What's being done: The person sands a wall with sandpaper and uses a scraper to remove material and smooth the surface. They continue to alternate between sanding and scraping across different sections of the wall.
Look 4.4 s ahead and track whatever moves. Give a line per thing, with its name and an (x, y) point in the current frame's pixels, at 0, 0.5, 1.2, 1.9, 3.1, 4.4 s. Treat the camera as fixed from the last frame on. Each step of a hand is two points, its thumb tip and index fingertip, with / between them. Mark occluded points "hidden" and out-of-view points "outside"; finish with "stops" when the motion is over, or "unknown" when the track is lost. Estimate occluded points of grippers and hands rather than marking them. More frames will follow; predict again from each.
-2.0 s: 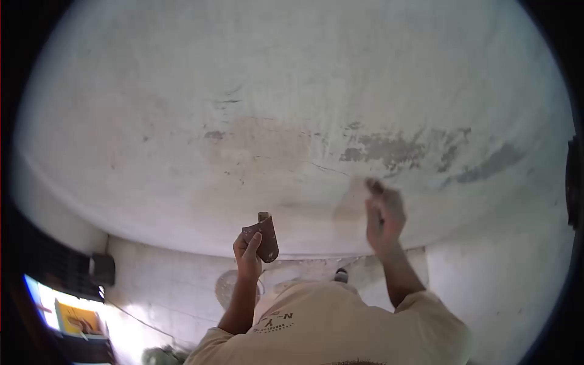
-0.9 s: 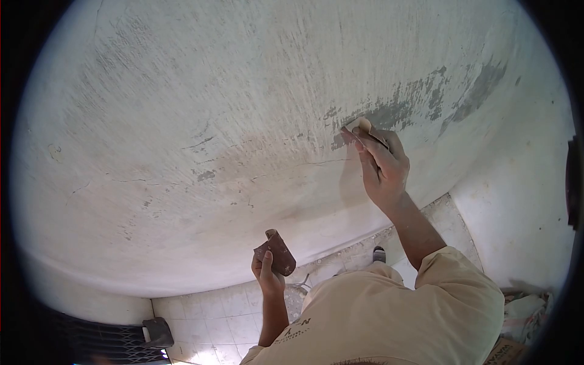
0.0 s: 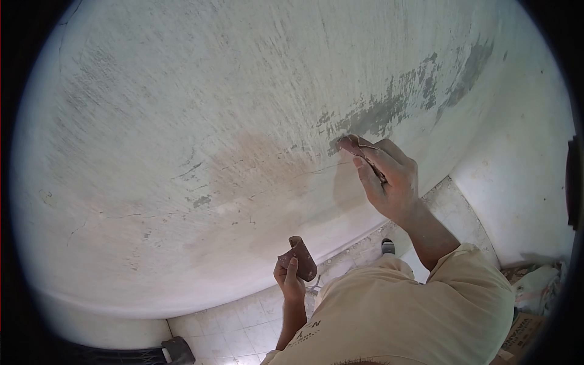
dark brown sandpaper sheet: (300, 259) (300, 254) (304, 250) (303, 256) (310, 262) (403, 202)
folded worn sandpaper: (358, 150) (355, 143) (350, 142) (351, 141) (388, 187) (395, 162)
left hand: (292, 259)/(293, 252) (293, 253)/(294, 249) (297, 249)/(298, 241) (297, 254)/(297, 250) (305, 263)/(308, 252) (444, 250)/(399, 189)
right hand: (359, 161)/(354, 141) (351, 157)/(355, 145) (349, 156)/(349, 143) (352, 153)/(351, 141) (358, 213)/(376, 177) (410, 204)/(388, 164)

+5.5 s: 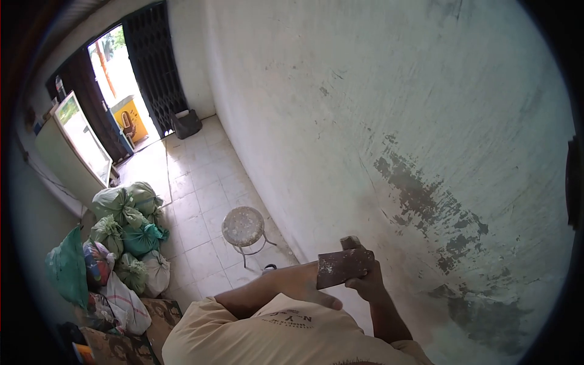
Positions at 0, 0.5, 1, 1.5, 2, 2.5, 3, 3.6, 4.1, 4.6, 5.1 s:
dark brown sandpaper sheet: (343, 267) (333, 244) (332, 197) (338, 186) (333, 198) (368, 179) (375, 175) (380, 182) stops
folded worn sandpaper: (350, 244) (363, 266) (353, 287) (353, 289) (348, 291) (350, 292) (349, 293) (350, 291) (352, 289) (348, 290) (350, 294)
left hand: (340, 308)/(368, 271) (343, 272)/(352, 246) (352, 226)/(344, 189) (364, 219)/(350, 180) (352, 244)/(328, 176) (377, 200)/(371, 166) (384, 194)/(368, 174) (387, 202)/(375, 172) (385, 197)/(377, 170) stops
right hand: (341, 287)/(346, 249) (354, 277)/(355, 254) (346, 291)/(348, 284) (347, 294)/(349, 287) (342, 296)/(345, 288) (345, 297)/(347, 291) (346, 296)/(347, 291) (346, 294)/(347, 291) (348, 292)/(350, 287) (345, 293)/(346, 289) (346, 297)/(350, 292)

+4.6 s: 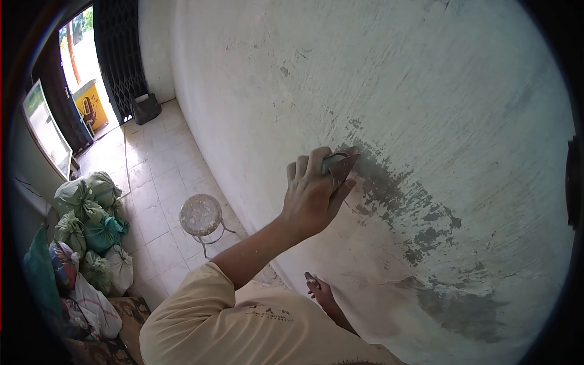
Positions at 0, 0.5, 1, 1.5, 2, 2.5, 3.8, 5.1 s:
dark brown sandpaper sheet: (340, 168) (337, 170) (336, 173) (297, 185) (261, 174) (245, 154) (243, 145) (239, 149)
folded worn sandpaper: (311, 279) (313, 283) (313, 280) (314, 278) (318, 228) (357, 174) (347, 179) (347, 183)
left hand: (348, 188)/(340, 158) (345, 185)/(340, 157) (348, 185)/(339, 172) (307, 193)/(310, 178) (268, 180)/(276, 160) (240, 159)/(267, 150) (236, 144)/(266, 146) (233, 146)/(264, 148)
right hand: (308, 283)/(309, 278) (309, 287)/(313, 281) (310, 284)/(313, 278) (311, 281)/(313, 274) (307, 236)/(318, 219) (345, 180)/(361, 157) (337, 185)/(353, 162) (335, 188)/(353, 165)

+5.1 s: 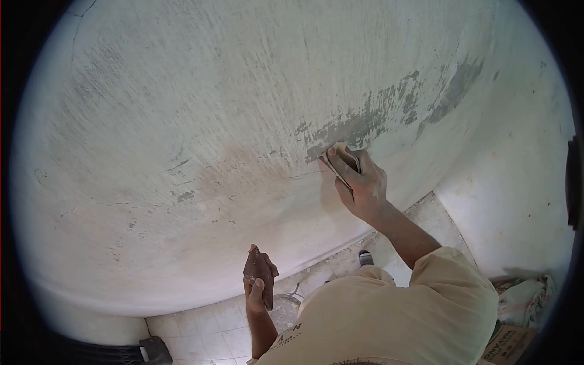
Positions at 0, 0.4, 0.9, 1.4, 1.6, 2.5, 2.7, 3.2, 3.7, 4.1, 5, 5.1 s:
dark brown sandpaper sheet: (259, 273) (267, 272) (270, 278) (285, 275) (296, 265) (386, 208) (386, 214) (395, 208) (411, 200) (420, 210) (407, 201) (404, 199)
folded worn sandpaper: (341, 162) (334, 154) (345, 160) (400, 151) (424, 132) (475, 91) (468, 80) (458, 81) (433, 155) (419, 184) (438, 150) (441, 147)
left hand: (260, 280)/(256, 244) (267, 280)/(264, 243) (271, 288)/(268, 248) (288, 282)/(273, 248) (299, 270)/(280, 240) (391, 213)/(372, 207) (390, 218)/(367, 214) (398, 215)/(381, 207) (418, 208)/(412, 197) (432, 213)/(427, 210) (413, 212)/(410, 202) (408, 209)/(406, 200)
right hand: (337, 175)/(329, 150) (327, 171)/(319, 143) (343, 175)/(332, 148) (392, 166)/(391, 148) (421, 143)/(421, 128) (477, 99)/(474, 87) (468, 89)/(463, 80) (457, 87)/(457, 78) (436, 168)/(433, 154) (428, 200)/(416, 186) (441, 156)/(435, 149) (442, 152)/(439, 144)

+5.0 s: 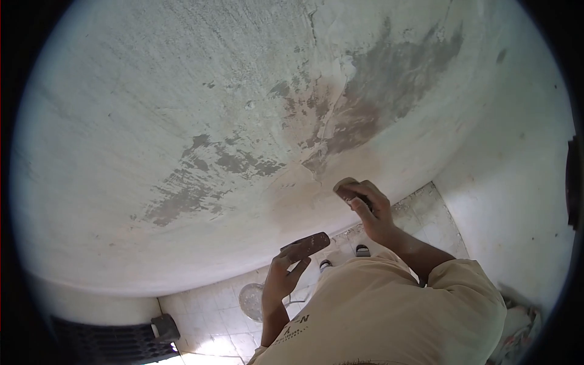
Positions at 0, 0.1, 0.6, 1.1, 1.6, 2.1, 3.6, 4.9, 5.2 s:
dark brown sandpaper sheet: (306, 246) (301, 244) (289, 248) (261, 238) (261, 239) (262, 238) (260, 250) (365, 184) (361, 181)
folded worn sandpaper: (351, 192) (357, 187) (345, 180) (321, 181) (310, 186) (392, 100) hidden (488, 84) (450, 143)
left hand: (309, 261)/(310, 248) (303, 257)/(304, 245) (287, 260)/(291, 251) (257, 248)/(261, 240) (258, 250)/(262, 241) (259, 249)/(263, 237) (255, 260)/(261, 251) (362, 197)/(359, 187) (360, 194)/(358, 183)
right hand: (353, 201)/(348, 189) (357, 196)/(356, 182) (332, 187)/(346, 170) (313, 184)/(322, 173) (304, 188)/(310, 177) (385, 119)/(381, 105) outside (480, 82)/(491, 78) (451, 137)/(449, 139)

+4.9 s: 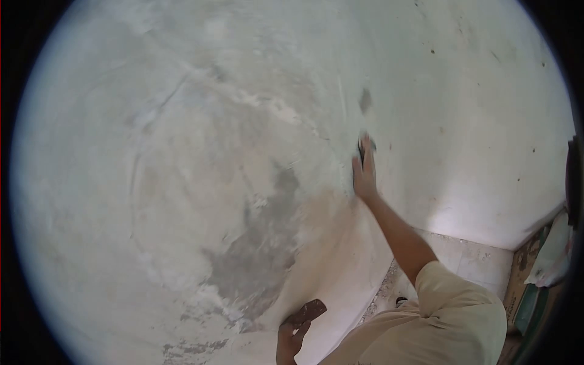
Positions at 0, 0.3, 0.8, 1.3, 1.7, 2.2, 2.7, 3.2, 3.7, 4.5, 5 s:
dark brown sandpaper sheet: (308, 312) (305, 310) (309, 308) (308, 308) (307, 312) (309, 312) (310, 314) (339, 322) (365, 326) (389, 245) (394, 232)
folded worn sandpaper: (364, 149) (381, 207) (367, 148) (376, 109) (371, 126) (369, 109) (378, 200) (377, 247) (401, 282) (405, 126) (366, 73)
left hand: (309, 323)/(305, 316) (308, 321)/(303, 313) (301, 312)/(301, 308) (298, 311)/(300, 307) (295, 314)/(293, 311) (298, 313)/(302, 311) (301, 315)/(301, 312) (327, 326)/(329, 320) (363, 335)/(358, 325) (399, 253)/(382, 247) (405, 237)/(387, 235)
right hand: (354, 156)/(365, 138) (377, 204)/(379, 204) (353, 162)/(364, 144) (361, 115)/(372, 103) (356, 139)/(368, 119) (361, 120)/(365, 103) (377, 203)/(377, 201) (380, 249)/(376, 244) (401, 277)/(400, 279) (404, 132)/(401, 125) (367, 87)/(360, 75)

